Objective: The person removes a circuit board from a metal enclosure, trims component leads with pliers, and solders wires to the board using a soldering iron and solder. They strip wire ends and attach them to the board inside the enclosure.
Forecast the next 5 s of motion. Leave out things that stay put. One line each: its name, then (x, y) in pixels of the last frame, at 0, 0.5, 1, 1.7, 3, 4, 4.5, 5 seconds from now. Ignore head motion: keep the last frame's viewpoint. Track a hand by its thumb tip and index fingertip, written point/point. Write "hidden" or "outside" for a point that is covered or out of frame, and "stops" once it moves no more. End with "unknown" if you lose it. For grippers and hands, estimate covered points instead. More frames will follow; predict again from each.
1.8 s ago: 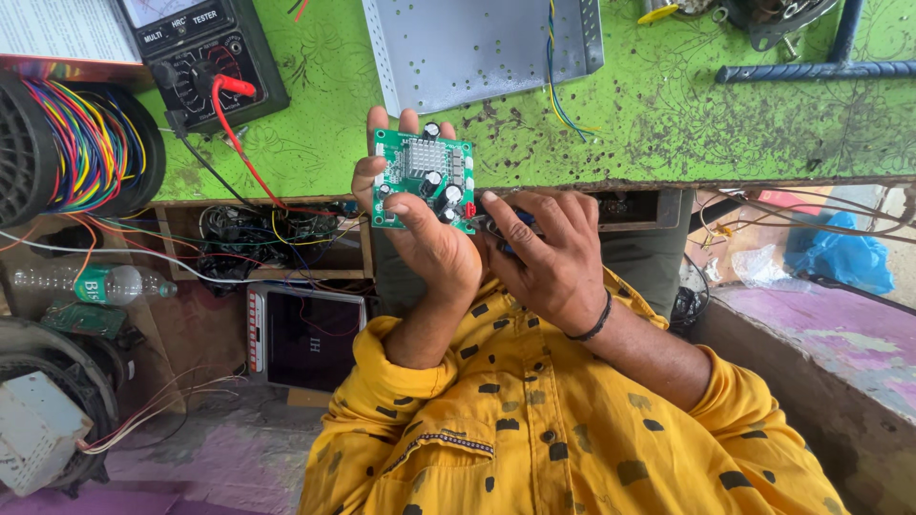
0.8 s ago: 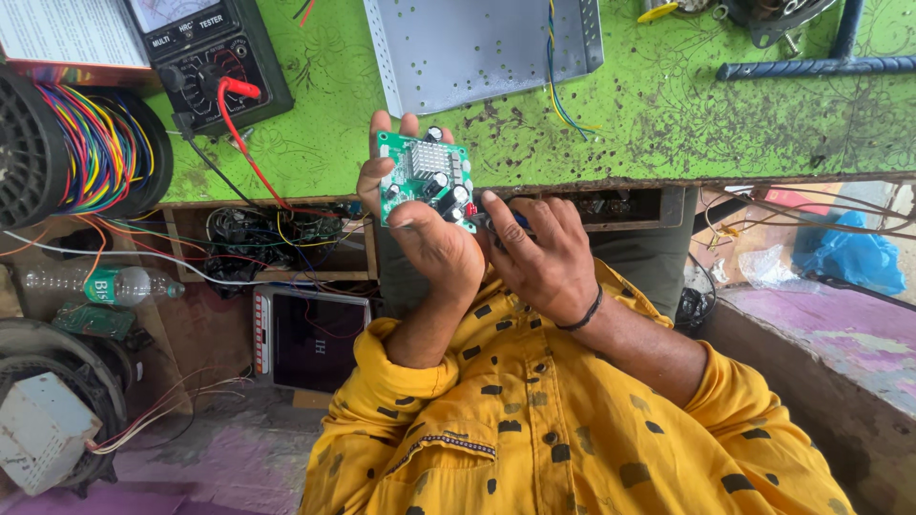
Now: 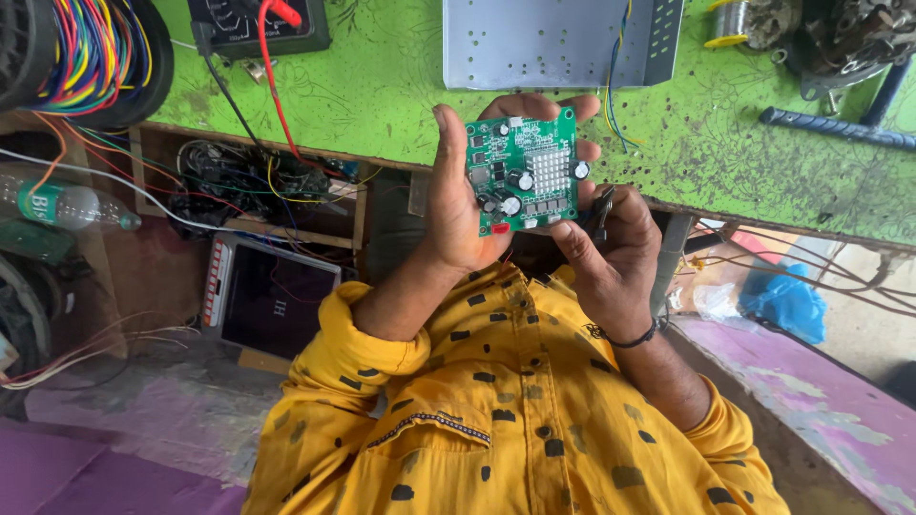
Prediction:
green circuit board: (521, 172) (522, 175) (487, 126) (544, 182) (524, 18) (573, 3) stops
blue-handled cutting pliers: (600, 215) (603, 214) (678, 124) (704, 105) stops
small yellow solder spool: (728, 21) (728, 21) (728, 21) (728, 21) (734, 17) (562, 198) (616, 193) hidden
left hand: (431, 106)/(543, 125) (439, 113)/(524, 135) (390, 71)/(489, 66) (502, 175)/(515, 134) (544, 77)/(544, 56) (572, 216)/(570, 190) (659, 196)/(632, 183) outside
right hand: (558, 226)/(581, 214) (561, 224)/(583, 214) (628, 129)/(691, 77) (581, 155)/(583, 132) (722, 28)/outside (594, 208)/(598, 189) (715, 230)/(720, 224) (796, 214)/(803, 212)

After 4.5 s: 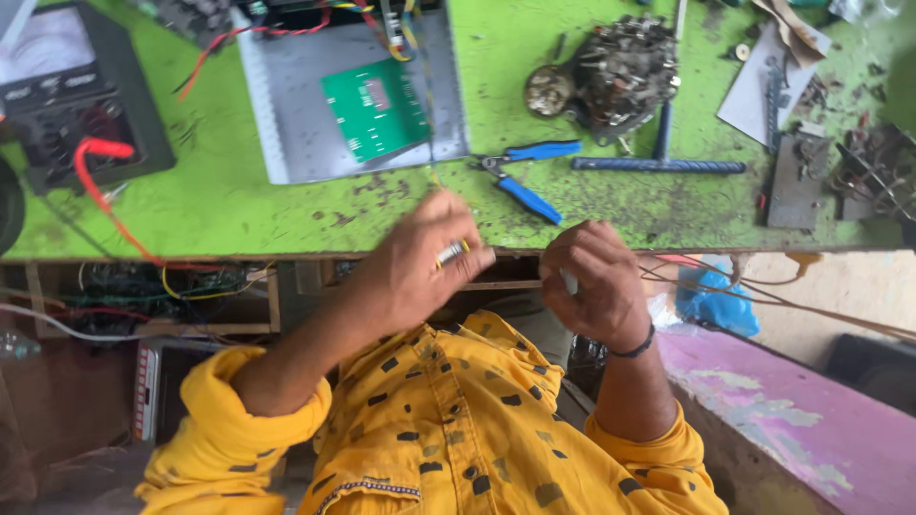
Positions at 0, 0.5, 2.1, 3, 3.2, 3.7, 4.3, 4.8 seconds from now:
small yellow solder spool: (451, 253) hidden (327, 192) (337, 198) (339, 198) (342, 195) (349, 191) (353, 189)
left hand: (488, 250)/(468, 240) (523, 69)/(518, 65) (352, 166)/(336, 174) (361, 172)/(344, 177) (364, 172)/(347, 180) (365, 170)/(348, 177) (374, 166)/(354, 171) (376, 163)/(357, 168)
right hand: (558, 267)/(555, 263) (640, 237)/(644, 233) (836, 297)/(872, 285) (579, 194)/(586, 179) (581, 192)/(589, 177) (575, 181)/(580, 170) (577, 174)/(580, 169) (572, 174)/(576, 166)

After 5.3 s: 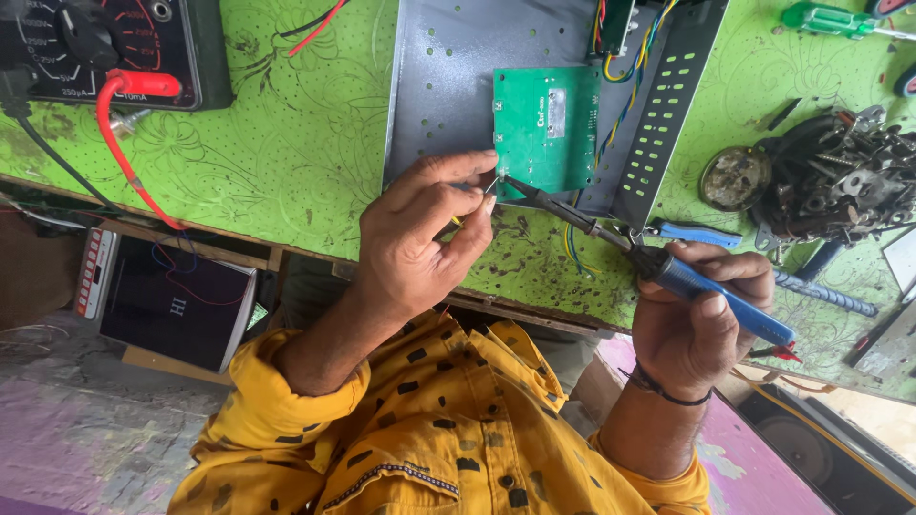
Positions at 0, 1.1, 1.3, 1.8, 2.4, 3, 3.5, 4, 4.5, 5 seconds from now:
small yellow solder spool: (452, 226) (437, 233) (439, 241) hidden hidden hidden hidden hidden (418, 283) (221, 123)
blue soldering iron: (668, 269) (679, 273) (687, 274) (683, 269) (668, 261) (668, 259) (668, 260) (672, 262) (817, 381) outside
left hand: (490, 200)/(472, 203) (485, 205)/(463, 205) (475, 216)/(454, 219) (480, 198)/(480, 181) (485, 193)/(481, 176) (492, 186)/(489, 169) (495, 189)/(493, 169) (484, 188)/(483, 171) (436, 269)/(419, 244) (271, 160)/(197, 110)
right hand: (717, 300)/(712, 277) (733, 306)/(727, 279) (750, 308)/(742, 287) (738, 305)/(733, 276) (727, 294)/(718, 269) (728, 291)/(717, 266) (728, 291)/(717, 266) (735, 296)/(724, 270) (915, 475)/(873, 430) outside

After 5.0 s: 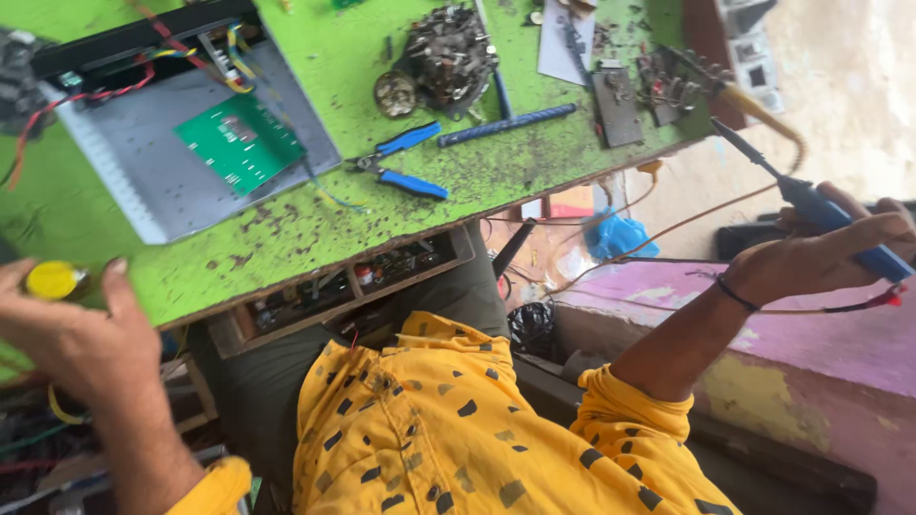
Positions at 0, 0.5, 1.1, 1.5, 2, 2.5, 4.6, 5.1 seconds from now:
green circuit board: (240, 142) (240, 142) (243, 119) (215, 128) (167, 154) stops
small yellow solder spool: (56, 280) (33, 267) stops
blue soldering iron: (816, 206) (704, 113) stops
left hand: (119, 288)/(27, 278) (109, 263)/(17, 271) (232, 118)/(154, 68) (305, 173)/(277, 129) (352, 344)/(348, 338) (287, 386)/(293, 399) (255, 408)/(256, 410) (228, 411)/(232, 409)
right hand: (909, 213)/(894, 193) (760, 98)/(753, 96) (702, 137)/(700, 138) (703, 120)/(697, 124) (312, 154)/(292, 115) (245, 149)/(242, 119) (200, 238)/(180, 191) unknown

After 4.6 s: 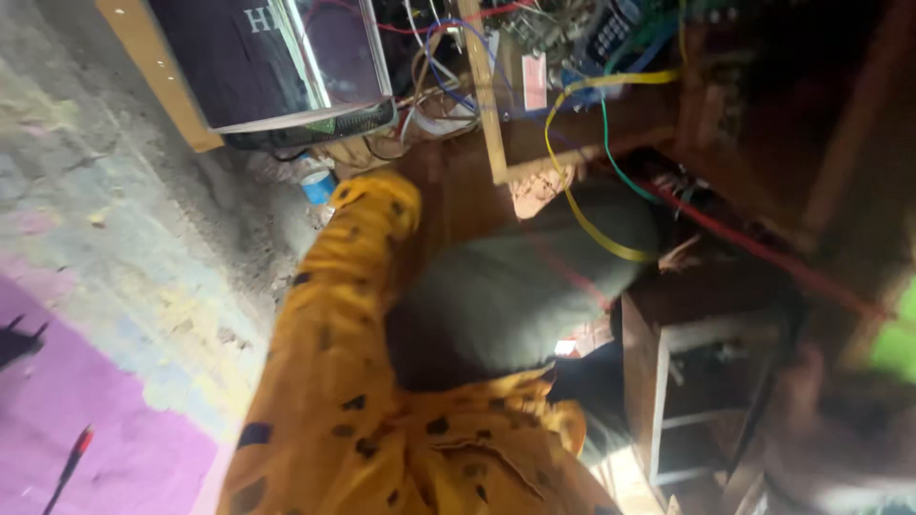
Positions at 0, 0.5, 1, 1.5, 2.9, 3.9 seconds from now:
white and red ribbon cable: hidden hidden (409, 118) outside outside outside
left hand: (445, 182)/(435, 171) (440, 141)/(434, 134) (441, 177)/(431, 178) outside outside outside

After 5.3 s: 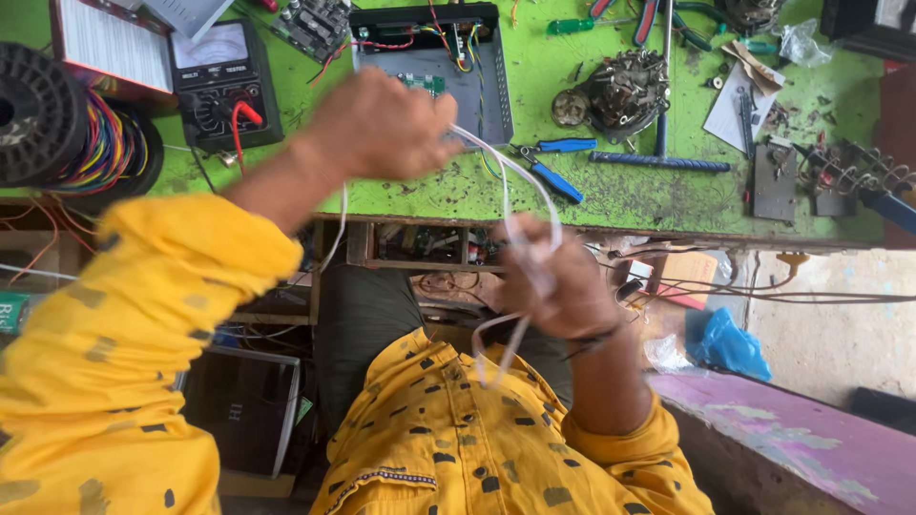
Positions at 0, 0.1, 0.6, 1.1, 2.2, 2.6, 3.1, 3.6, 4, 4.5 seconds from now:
white and red ribbon cable: (512, 169) (504, 135) (485, 179) (510, 177) (514, 182) (522, 199) (538, 191) (537, 180) (551, 190) (511, 186)
left hand: (455, 147)/(411, 128) (432, 94)/(396, 96) (433, 92)/(407, 78) (441, 90)/(420, 80) (415, 104)/(409, 92) (401, 139)/(401, 129) (415, 96)/(412, 100) (433, 84)/(425, 80) (423, 97)/(417, 96) unknown
right hand: (538, 221)/(508, 216) (623, 207)/(569, 192) (552, 295)/(551, 288) (614, 289)/(596, 290) (618, 300)/(628, 294) (667, 288)/(674, 289) (676, 315)/(669, 301) (661, 301)/(661, 289) (718, 290)/(711, 296) (658, 340)/(649, 308)

